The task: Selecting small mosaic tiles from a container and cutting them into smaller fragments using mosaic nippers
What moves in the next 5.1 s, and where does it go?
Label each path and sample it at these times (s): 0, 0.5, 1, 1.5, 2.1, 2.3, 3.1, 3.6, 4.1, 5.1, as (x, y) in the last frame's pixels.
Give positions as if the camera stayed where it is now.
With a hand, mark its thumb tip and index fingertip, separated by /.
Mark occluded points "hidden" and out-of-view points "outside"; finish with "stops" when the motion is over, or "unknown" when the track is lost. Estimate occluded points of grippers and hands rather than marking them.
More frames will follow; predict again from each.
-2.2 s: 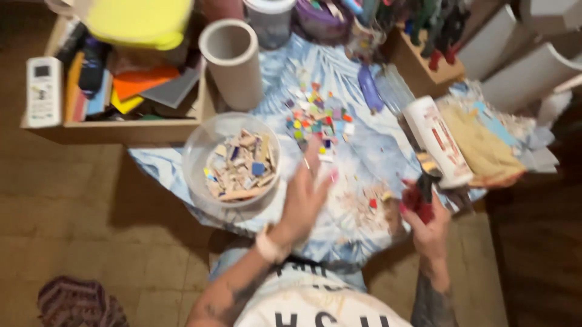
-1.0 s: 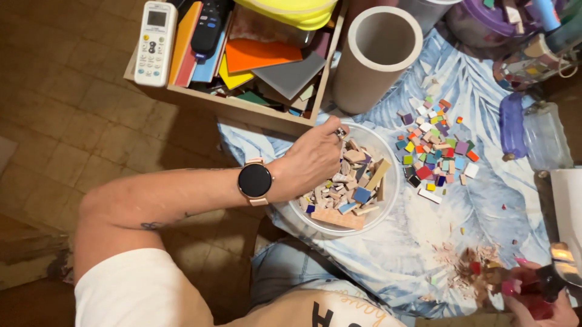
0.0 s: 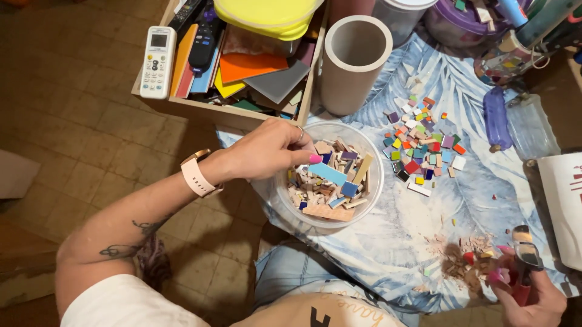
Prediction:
red-handled mosaic nippers: (524, 267) (524, 266) (524, 260) (461, 171) (463, 165) (463, 165) (466, 130) (493, 173) (513, 215) (572, 280)
light blue tile strip: (327, 173) (332, 169) (341, 163) (395, 154) (408, 148) (408, 148) (403, 129) (383, 146) (360, 159) (315, 185)
left hand: (321, 157)/(289, 164) (326, 154)/(289, 160) (332, 151)/(310, 163) (395, 139)/(378, 147) (415, 133)/(401, 141) (415, 133)/(402, 141) (405, 118)/(399, 124) (386, 133)/(379, 136) (390, 160)/(383, 147) (463, 189)/(456, 204)
right hand: (494, 269)/(507, 249) (492, 275)/(508, 250) (496, 274)/(505, 253) (491, 201)/(473, 160) (492, 192)/(475, 158) (491, 192)/(474, 161) (479, 158)/(472, 137) (492, 202)/(480, 175) (488, 243)/(486, 213) (523, 302)/(516, 277)

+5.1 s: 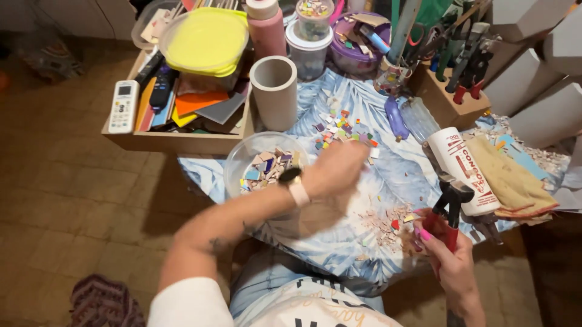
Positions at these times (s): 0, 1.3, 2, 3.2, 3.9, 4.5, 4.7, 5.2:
red-handled mosaic nippers: (449, 209) (412, 214) (415, 217) (413, 218) stops
left hand: (362, 158)/(361, 171) (378, 195)/(378, 194) (378, 198)/(378, 195) (380, 201)/(374, 210) (378, 199)/(369, 214) stops
right hand: (424, 235)/(418, 220) (421, 232)/(417, 207) (426, 234)/(422, 215) (435, 239)/(421, 213) (432, 241)/(418, 218) (428, 240)/(414, 213) (432, 241)/(415, 216) (432, 241)/(417, 218)

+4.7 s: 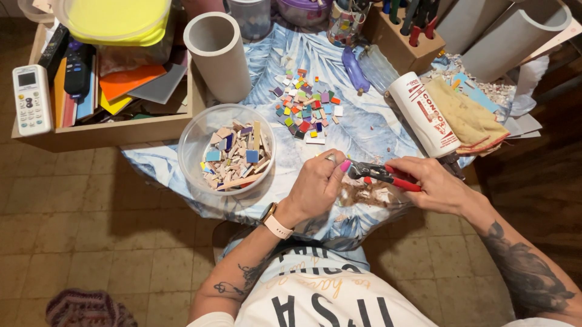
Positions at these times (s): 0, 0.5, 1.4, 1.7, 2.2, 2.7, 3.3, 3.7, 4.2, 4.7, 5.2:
right hand: (401, 189)/(383, 169) (402, 190)/(385, 171) (400, 192)/(385, 171) (398, 193)/(382, 171) (397, 194)/(384, 174) (398, 195)/(383, 175) (395, 196)/(382, 172) (398, 198)/(381, 177) (399, 198)/(383, 177) (403, 199)/(387, 182) (399, 200)/(386, 174)

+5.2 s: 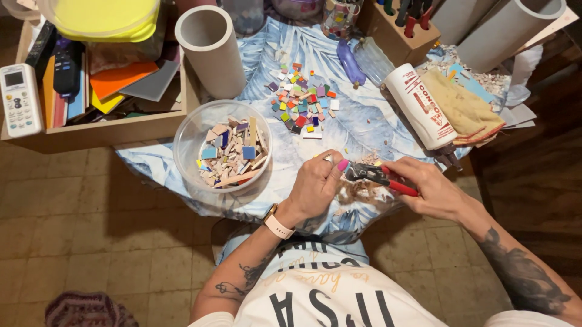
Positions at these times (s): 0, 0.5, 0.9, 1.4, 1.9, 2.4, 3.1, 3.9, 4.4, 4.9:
red-handled mosaic nippers: (378, 176) (377, 177) (379, 176) (378, 177) (378, 177) (379, 177) (376, 178) (376, 178) (376, 180) (393, 169)
right hand: (396, 193)/(383, 167) (400, 192)/(385, 175) (397, 191)/(384, 167) (397, 192)/(384, 174) (397, 195)/(383, 171) (397, 193)/(383, 171) (395, 195)/(380, 171) (396, 197)/(380, 171) (395, 196)/(380, 175) (400, 188)/(392, 157)

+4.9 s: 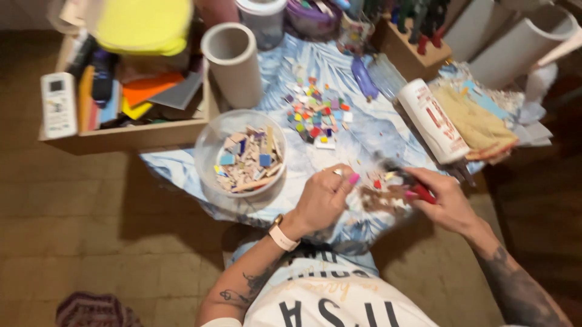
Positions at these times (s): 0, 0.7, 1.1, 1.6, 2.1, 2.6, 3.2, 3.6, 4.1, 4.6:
red-handled mosaic nippers: (406, 180) (425, 136) (409, 137) (329, 155) (326, 154) (327, 157) (322, 165) (318, 168) (309, 167) (317, 163)
small white tile: hidden hidden hidden hidden hidden hidden hidden hidden (223, 128) (227, 182)
left hand: (356, 176)/(346, 190) (320, 100)/(313, 102) (266, 82)/(267, 72) (188, 140)/(192, 132) (211, 170)/(235, 139) (235, 205)/(235, 179) (215, 139)/(218, 153) (219, 148)/(227, 151) (214, 130)/(222, 127) (208, 167)/(220, 165)
right hand: (412, 199)/(405, 168) (413, 161)/(411, 144) (398, 163)/(398, 137) (309, 175)/(306, 166) (308, 174)/(306, 161) (308, 174)/(308, 160) (305, 181)/(304, 166) (303, 185)/(302, 170) (298, 185)/(297, 167) (302, 183)/(300, 166)

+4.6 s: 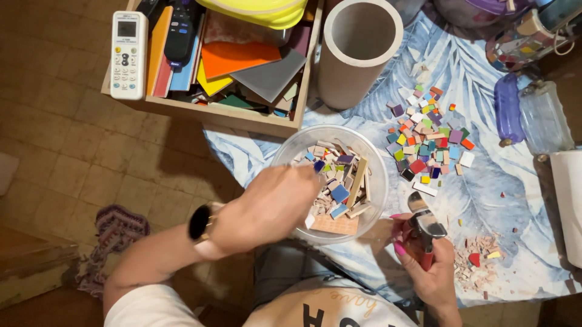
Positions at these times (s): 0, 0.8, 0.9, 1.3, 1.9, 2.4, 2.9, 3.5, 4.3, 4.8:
red-handled mosaic nippers: (425, 229) (423, 231) (423, 231) (417, 231) (440, 222) (501, 267) outside (566, 311) (567, 299) (522, 294)
teal square tile: hidden hidden (342, 177) (346, 184) (357, 198) (428, 253) (521, 300) (494, 301) (506, 292) (510, 297)
left hand: (291, 194)/(304, 194) (320, 165)/(313, 182) (333, 177)/(333, 181) (334, 185)/(330, 196) (348, 196)/(340, 207) (424, 260)/(408, 261) (534, 321)/outside (505, 291)/(473, 296) (510, 287)/(498, 298) (510, 290)/(489, 301)
right hand: (397, 246)/(399, 220) (397, 249)/(399, 222) (397, 249)/(398, 221) (395, 251)/(396, 223) (404, 241)/(401, 221) (413, 259)/(449, 250) (494, 291)/(546, 298) (487, 304)/(521, 291) (487, 294)/(524, 283) outside/(539, 290)

